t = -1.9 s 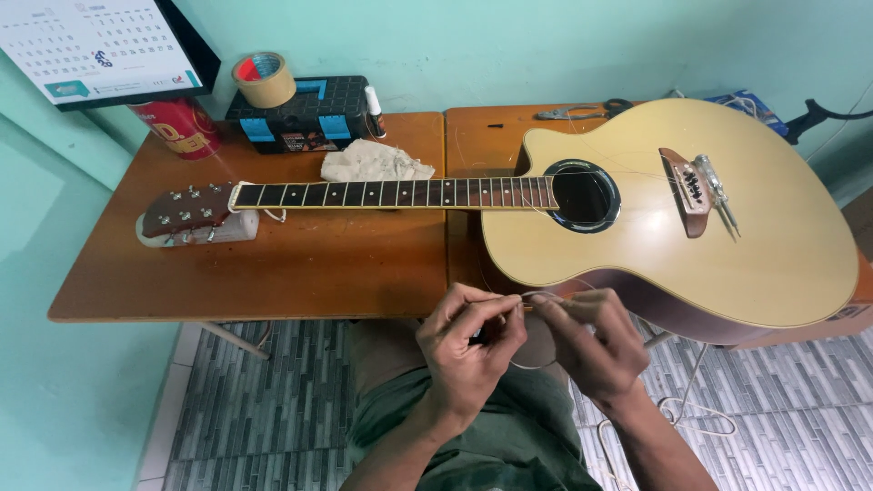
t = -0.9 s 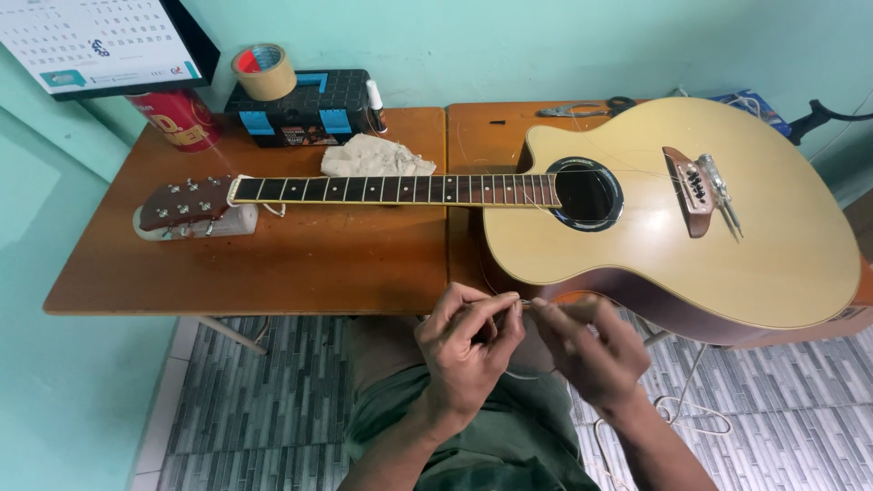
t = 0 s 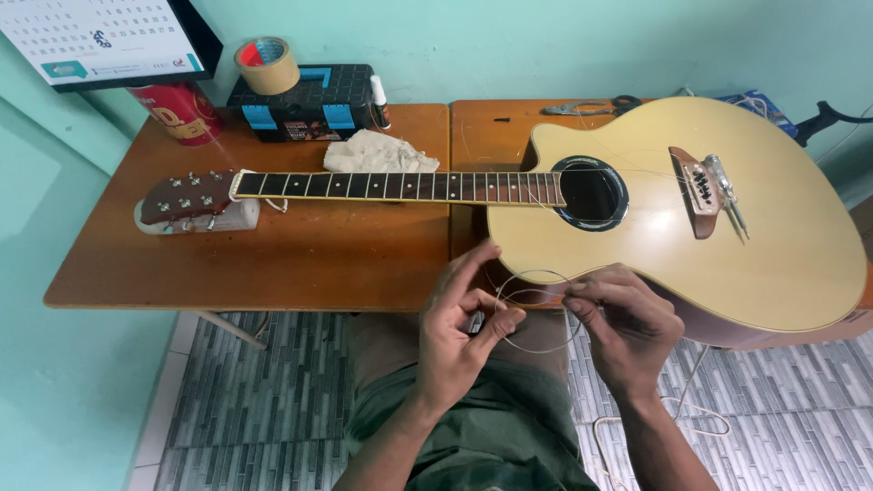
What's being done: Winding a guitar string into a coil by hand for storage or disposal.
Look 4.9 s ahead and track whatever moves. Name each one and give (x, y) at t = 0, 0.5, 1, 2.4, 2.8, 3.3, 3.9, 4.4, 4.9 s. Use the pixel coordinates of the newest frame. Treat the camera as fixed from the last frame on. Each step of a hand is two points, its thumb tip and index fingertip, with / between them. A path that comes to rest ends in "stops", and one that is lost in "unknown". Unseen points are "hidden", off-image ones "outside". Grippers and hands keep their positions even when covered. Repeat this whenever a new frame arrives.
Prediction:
coiled metal guitar string: (537, 311) (548, 314) (540, 281) (532, 337) (523, 345) (509, 338) (498, 349) (504, 340) (495, 309)
left hand: (520, 313)/(490, 249) (528, 330)/(495, 242) (508, 301)/(504, 259) (510, 320)/(523, 298) (515, 311)/(521, 301) (515, 317)/(518, 312) (512, 324)/(517, 320) (519, 317)/(522, 322) (506, 297)/(510, 303)
right hand: (562, 295)/(574, 291) (577, 281)/(580, 274) (565, 295)/(574, 294) (584, 304)/(537, 312) (543, 323)/(533, 333) (548, 324)/(546, 326) (553, 332)/(540, 322) (542, 328)/(533, 317) (535, 301)/(530, 310)

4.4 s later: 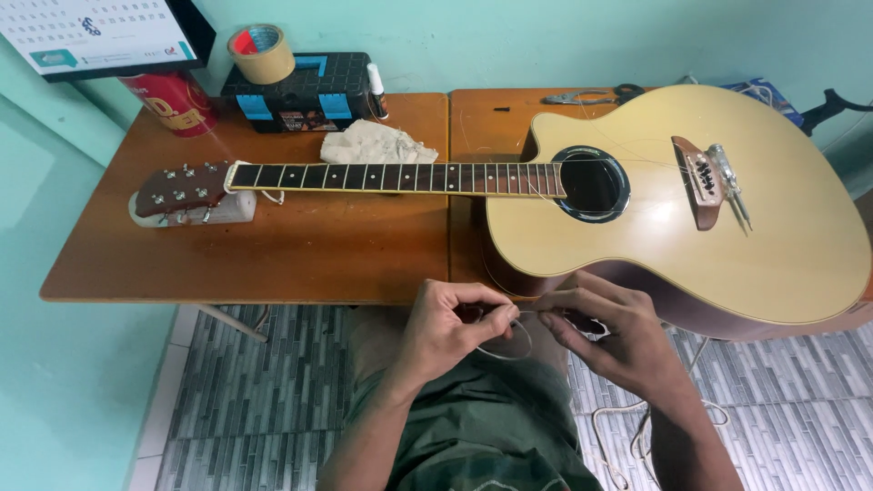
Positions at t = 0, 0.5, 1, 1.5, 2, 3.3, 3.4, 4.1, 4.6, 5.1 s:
coiled metal guitar string: (502, 334) (493, 303) (490, 309) (483, 311) (486, 312) (514, 281) (515, 282) (521, 293) (522, 309) (529, 319)
left hand: (517, 310)/(521, 316) (504, 290)/(509, 297) (503, 293)/(507, 297) (494, 289)/(501, 289) (482, 270)/(486, 263) (495, 273)/(498, 273) (496, 275)/(500, 275) (499, 284)/(500, 278) (504, 298)/(505, 282) (518, 309)/(525, 289)
right hand: (541, 322)/(532, 311) (534, 294)/(529, 304) (543, 293)/(539, 303) (536, 289)/(528, 294) (534, 282)/(529, 279) (533, 279)/(527, 271) (544, 275)/(531, 276) (548, 285)/(577, 255) (554, 297)/(529, 282) (541, 306)/(525, 270)

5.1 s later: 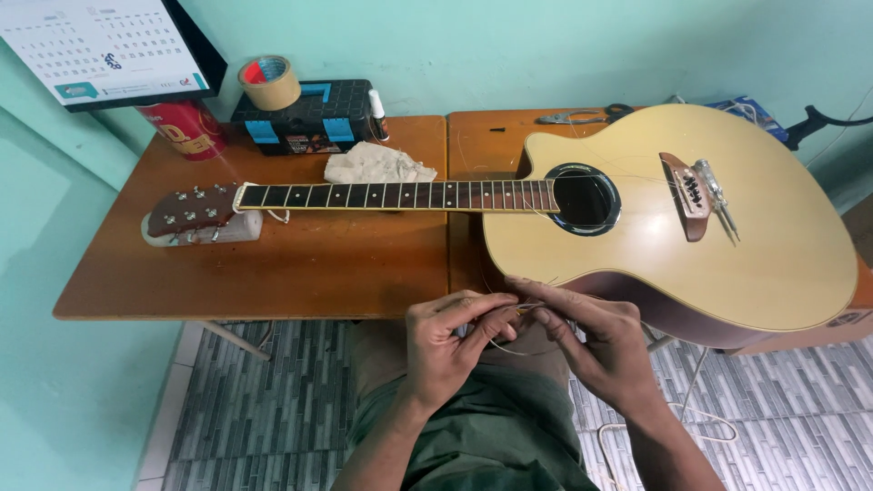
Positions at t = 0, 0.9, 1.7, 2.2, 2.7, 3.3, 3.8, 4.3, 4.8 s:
left hand: (512, 318)/(518, 299) (502, 306)/(506, 294) (499, 322)/(511, 346) (504, 306)/(508, 291) (500, 311)/(510, 336) (492, 304)/(501, 302) (498, 303)/(507, 318) (498, 305)/(506, 299) (485, 301)/(497, 299)
right hand: (534, 315)/(517, 281) (538, 308)/(522, 292) (533, 309)/(524, 317) (522, 302)/(520, 310) (538, 303)/(522, 308) (526, 299)/(539, 287) (536, 325)/(545, 356) (532, 309)/(534, 303) (567, 304)/(540, 312)

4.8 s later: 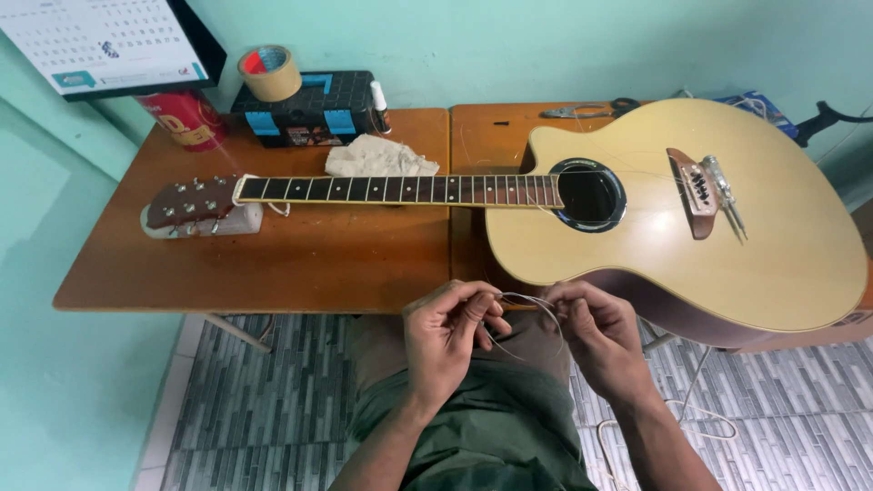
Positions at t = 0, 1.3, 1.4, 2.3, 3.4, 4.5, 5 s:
coiled metal guitar string: (522, 329) (509, 350) (509, 344) (507, 313) (513, 304) (512, 298) (522, 317)
left hand: (488, 298)/(500, 296) (495, 313)/(503, 314) (502, 324)/(510, 326) (493, 312)/(502, 306) (497, 310)/(500, 290) (491, 309)/(496, 292) (499, 322)/(511, 314)
right hand: (571, 302)/(544, 309) (531, 312)/(527, 318) (527, 320)/(527, 331) (548, 295)/(534, 310) (558, 310)/(537, 304) (541, 290)/(547, 289) (528, 311)/(550, 266)

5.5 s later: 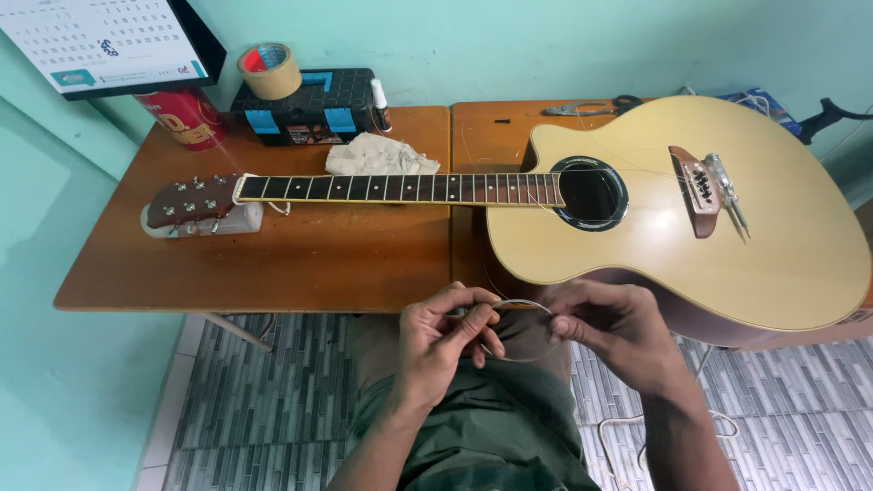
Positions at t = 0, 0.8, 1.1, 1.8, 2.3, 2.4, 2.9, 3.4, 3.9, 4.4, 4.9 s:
coiled metal guitar string: (516, 330) (521, 343) (512, 355) (514, 326) (509, 339) (509, 340) (505, 334) (499, 337) (518, 337) (510, 341) (518, 339)
left hand: (490, 309)/(499, 304) (500, 307)/(503, 330) (505, 318)/(501, 342) (519, 323)/(515, 336) (508, 317)/(509, 338) (507, 306)/(511, 330) (509, 297)/(517, 313) (494, 297)/(501, 309) (509, 315)/(514, 297) (503, 313)/(507, 293) (510, 321)/(515, 299)
right hand: (553, 332)/(548, 322) (551, 337)/(527, 342) (545, 369)/(540, 358) (571, 308)/(554, 318) (566, 296)/(553, 308) (560, 298)/(554, 308) (549, 318)/(542, 328) (556, 289)/(538, 285) (538, 313)/(532, 300) (539, 325)/(537, 305) (547, 320)/(543, 301)

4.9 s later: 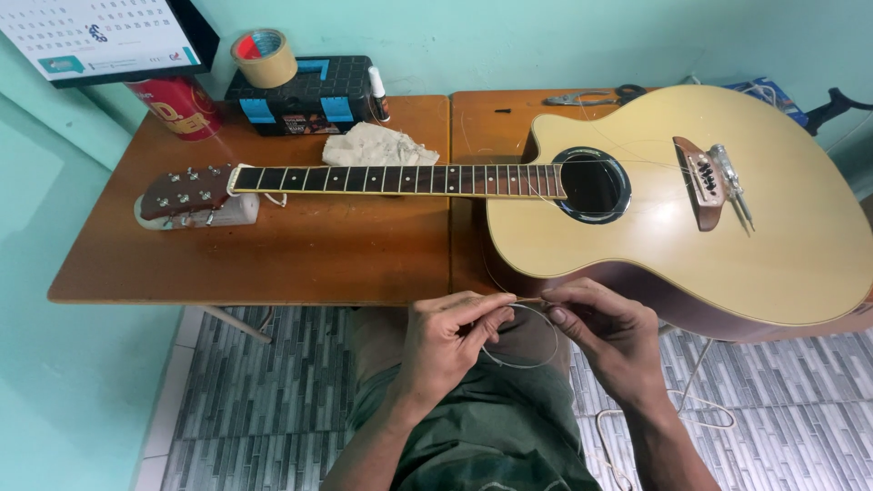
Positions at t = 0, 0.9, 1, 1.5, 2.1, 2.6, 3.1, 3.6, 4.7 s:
coiled metal guitar string: (518, 336) (521, 319) (529, 301) (522, 314) (520, 339) (514, 318) (514, 334) (508, 332) (516, 328)
left hand: (511, 318)/(516, 296) (515, 306)/(513, 290) (514, 310)/(519, 295) (509, 309)/(517, 304) (509, 325)/(512, 325) (513, 312)/(516, 323) (503, 325)/(507, 330) (500, 320)/(504, 328) (510, 301)/(515, 295)
right hand: (548, 317)/(544, 297) (532, 310)/(547, 300) (530, 307)/(543, 298) (526, 327)/(538, 320) (529, 333)/(531, 334) (533, 318)/(531, 309) (539, 328)/(532, 323) (544, 337)/(526, 330) (531, 311)/(528, 296)

